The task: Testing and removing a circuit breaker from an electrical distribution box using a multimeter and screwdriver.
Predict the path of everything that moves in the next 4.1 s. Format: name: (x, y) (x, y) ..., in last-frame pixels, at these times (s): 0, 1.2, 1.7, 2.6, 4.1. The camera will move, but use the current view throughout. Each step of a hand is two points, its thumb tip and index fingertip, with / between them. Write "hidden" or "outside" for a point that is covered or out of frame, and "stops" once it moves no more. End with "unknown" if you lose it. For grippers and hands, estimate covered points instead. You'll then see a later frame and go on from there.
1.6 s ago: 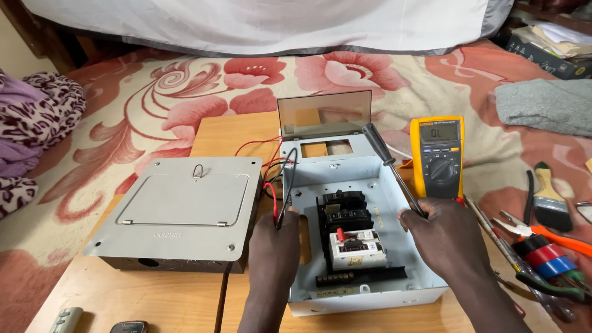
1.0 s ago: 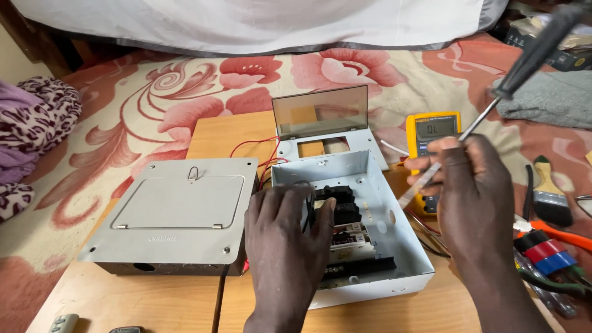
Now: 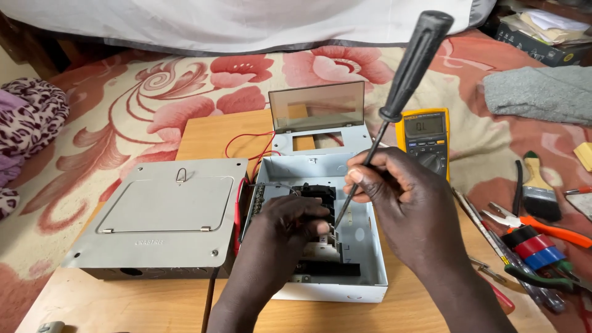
black-handled screwdriver: (389, 115) (348, 131) (351, 134) (363, 136) (365, 129)
left hand: (327, 224)/(329, 214) (332, 221)/(335, 214) (338, 222)/(336, 223) (343, 213)/(340, 225) (340, 212)/(340, 218)
right hand: (355, 171)/(353, 172) (334, 185)/(331, 184) (365, 120)/(403, 56) (354, 91)/(373, 39) (330, 161)/(333, 160)

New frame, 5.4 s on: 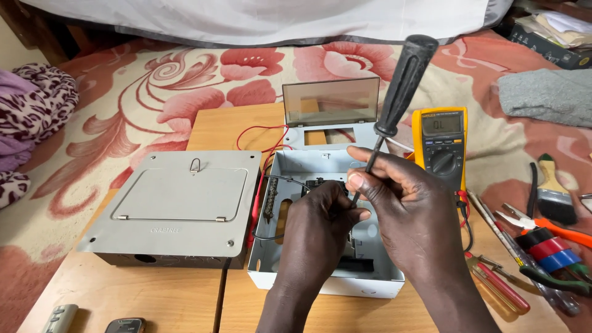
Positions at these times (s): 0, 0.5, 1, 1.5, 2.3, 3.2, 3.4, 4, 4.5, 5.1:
black-handled screwdriver: (386, 128) (384, 122) (384, 126) (391, 125) (398, 121) (383, 127) (386, 126) (378, 114) (370, 113) (384, 116)
left hand: (365, 211)/(345, 219) (360, 205)/(368, 202) (369, 210)/(343, 213) (356, 209)/(362, 209) (358, 206)/(359, 211) (367, 211)/(354, 216) (367, 210)/(352, 213) (368, 208)/(346, 217) (357, 199)/(363, 202) (368, 202)/(357, 210)
right hand: (354, 176)/(350, 153) (342, 178)/(347, 162) (356, 175)/(346, 155) (346, 177)/(351, 167) (363, 168)/(353, 165) (359, 177)/(347, 158) (362, 175)/(345, 164) (366, 78)/(409, 29) (374, 69)/(389, 41) (386, 61)/(411, 75)

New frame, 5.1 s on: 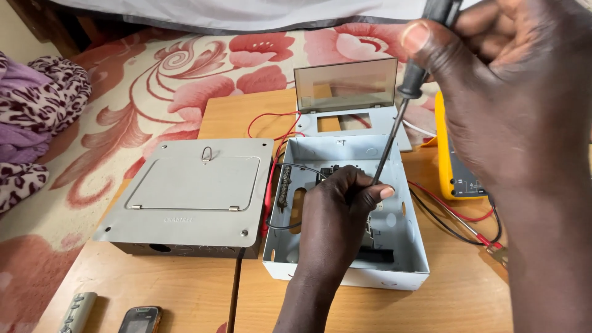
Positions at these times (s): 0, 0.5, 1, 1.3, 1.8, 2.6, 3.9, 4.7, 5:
black-handled screwdriver: (410, 91) (405, 94) (408, 94) (406, 91) (420, 82) (425, 116) stops
left hand: (389, 189)/(376, 198) (393, 191)/(371, 201) (380, 191)/(378, 203) (381, 192)/(377, 199) (387, 189)/(392, 191) (383, 206)/(394, 205) (394, 213)/(373, 215) (391, 214)/(395, 204) (386, 213)/(387, 216)
right hand: (414, 26)/(444, 42) (418, 6)/(437, 10) (428, 21)/outside (399, 28)/(424, 49) (418, 12)/(434, 27) (407, 70)/(503, 36) (410, 73)/(466, 69) (426, 74)/(469, 47) (444, 72)/(468, 19)

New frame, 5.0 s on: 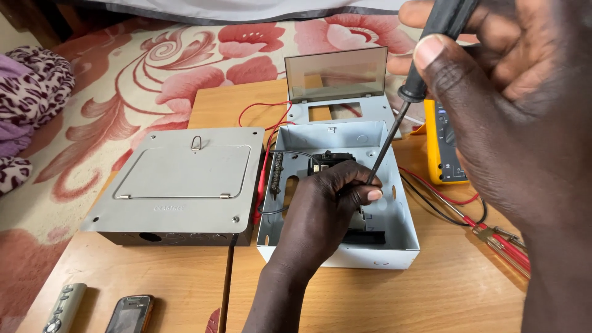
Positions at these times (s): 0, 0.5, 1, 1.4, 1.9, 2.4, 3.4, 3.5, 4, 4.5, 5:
black-handled screwdriver: (413, 92) (437, 84) (437, 83) (442, 93) (434, 87) (430, 89) (430, 88) (433, 87) (448, 89) (434, 88) (423, 88)
open pale blue distribution box with breakers: (337, 194) (347, 187) stops
left hand: (375, 193)/(376, 196) (391, 181)/(394, 177) (388, 182)/(395, 181) (386, 182)/(395, 177) (390, 183)/(390, 183) (392, 185)/(385, 190) (391, 185)/(391, 186) (393, 184)/(391, 187) (386, 185)/(390, 185) stops
right hand: (429, 42)/outside (438, 44)/(476, 9) (439, 46)/(485, 7) (425, 48)/(504, 32) (431, 39)/(475, 10) (446, 27)/(471, 15) (434, 35)/(477, 24) (443, 30)/(476, 10) (457, 22)/(503, 12) (431, 23)/(474, 6) (420, 32)/(477, 27)

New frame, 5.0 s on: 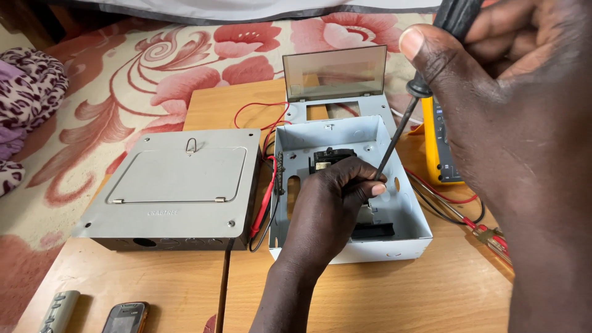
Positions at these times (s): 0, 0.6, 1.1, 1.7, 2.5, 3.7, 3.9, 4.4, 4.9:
black-handled screwdriver: (420, 88) (450, 68) (511, 196) (407, 167) (404, 151) (401, 160) (400, 165) (402, 166) (420, 162)
open pale blue distribution box with breakers: (345, 190) (346, 188) (346, 188) (343, 189) (328, 149) (324, 145) (323, 147) (322, 149) (317, 152)
left hand: (382, 187)/(382, 187) (396, 197)/(369, 175) (375, 199)/(346, 177) (298, 188)/(287, 174) (281, 157)/(273, 179) (306, 166)/(275, 187) (307, 183)/(298, 175) (253, 146)/(209, 132) (268, 129)/(246, 135)
right hand: (416, 29)/(475, 24) (467, 4)/(492, 10) (570, 35)/(514, 57) (392, 167)/(405, 177) (391, 146)/(406, 153) (399, 135)/(402, 146) (396, 135)/(403, 144) (394, 137)/(404, 138) (390, 138)/(414, 116)

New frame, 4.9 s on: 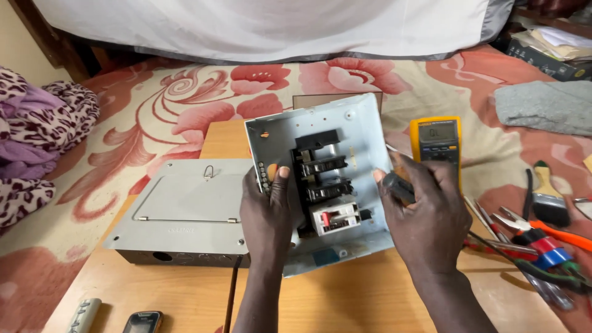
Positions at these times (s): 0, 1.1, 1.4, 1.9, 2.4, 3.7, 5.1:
black-handled screwdriver: (405, 192) (519, 273) (533, 295) (513, 310) (507, 315) (448, 299) (474, 289)
left hand: (283, 162)/(263, 165) (266, 190)/(268, 174) stops
right hand: (381, 172)/(400, 156) (540, 231)/(516, 256) (517, 281)/(542, 268) (504, 307)/(539, 295) (500, 297)/(552, 327) (462, 327)/(448, 313) (494, 289)/(500, 275)

